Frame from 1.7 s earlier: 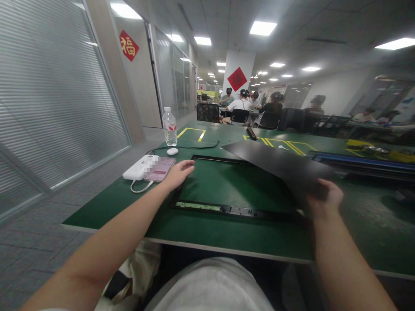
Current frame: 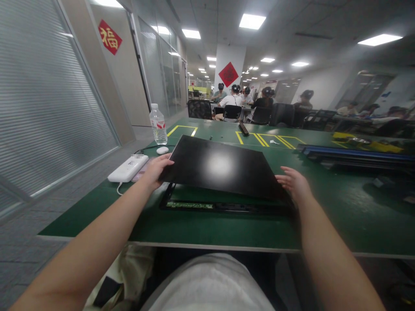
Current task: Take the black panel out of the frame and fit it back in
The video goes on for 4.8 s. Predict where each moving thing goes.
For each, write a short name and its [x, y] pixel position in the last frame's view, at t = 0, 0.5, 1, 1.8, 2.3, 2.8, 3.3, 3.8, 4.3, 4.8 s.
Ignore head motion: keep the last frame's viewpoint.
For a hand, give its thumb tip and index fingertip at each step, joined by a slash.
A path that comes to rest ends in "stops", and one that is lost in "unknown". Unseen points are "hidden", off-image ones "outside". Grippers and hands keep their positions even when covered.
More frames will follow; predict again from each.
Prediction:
left hand: [175, 164]/[179, 155] [180, 170]/[182, 164] [181, 171]/[182, 166] [182, 173]/[183, 167] stops
right hand: [284, 173]/[281, 169] [283, 174]/[282, 173] [283, 175]/[281, 174] [281, 176]/[279, 176] [280, 178]/[278, 177] stops

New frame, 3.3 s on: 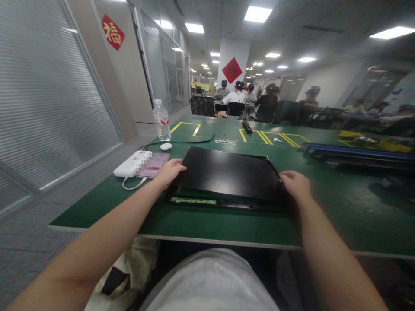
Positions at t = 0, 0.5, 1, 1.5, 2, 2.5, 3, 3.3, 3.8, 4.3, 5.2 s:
left hand: [188, 169]/[188, 163] [188, 169]/[188, 162] [188, 169]/[187, 162] [188, 169]/[188, 163] [187, 164]/[186, 161] [186, 165]/[186, 159] [185, 171]/[186, 169] [184, 172]/[185, 172] [179, 173]/[186, 171] [180, 172]/[187, 171] [184, 197]/[196, 174]

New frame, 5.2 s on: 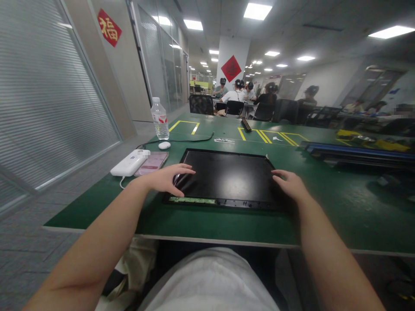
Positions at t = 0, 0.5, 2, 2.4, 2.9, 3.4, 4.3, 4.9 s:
black flat panel: [227, 175] [227, 175] [227, 171] [227, 171] [227, 172] [226, 171] [225, 168] [225, 167]
left hand: [183, 196]/[195, 173] [184, 195]/[197, 175] [181, 168]/[188, 155] [185, 165]/[183, 157] [189, 169]/[189, 158] [188, 168]/[188, 157] [190, 165]/[190, 152] [190, 165]/[192, 152]
right hand: [274, 177]/[271, 173] [278, 180]/[276, 178] [284, 185]/[278, 180] [285, 185]/[278, 180] [284, 185]/[278, 181] [282, 185]/[277, 180] [279, 182]/[276, 180] [280, 182]/[277, 180]

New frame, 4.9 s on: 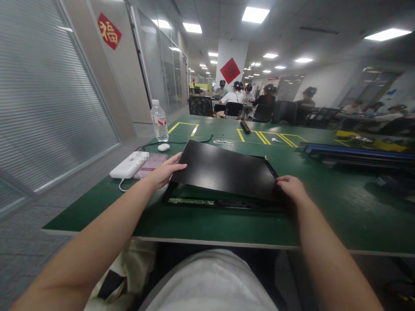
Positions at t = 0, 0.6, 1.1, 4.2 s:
left hand: [189, 167]/[190, 153] [188, 166]/[191, 152] [189, 165]/[187, 144] [185, 178]/[190, 173]
right hand: [278, 183]/[275, 181] [294, 169]/[281, 173] [285, 171]/[282, 173] unknown

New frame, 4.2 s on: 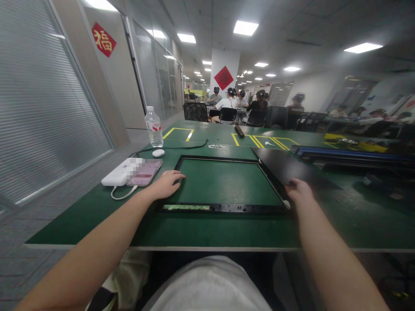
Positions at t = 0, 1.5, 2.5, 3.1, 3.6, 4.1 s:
black flat panel: hidden [264, 157] [218, 166] [216, 167] [213, 169] [214, 171]
left hand: [180, 183]/[185, 178] [181, 169]/[183, 163] [170, 160]/[177, 155] [172, 163]/[175, 156] [173, 166]/[174, 158] [172, 168]/[170, 161]

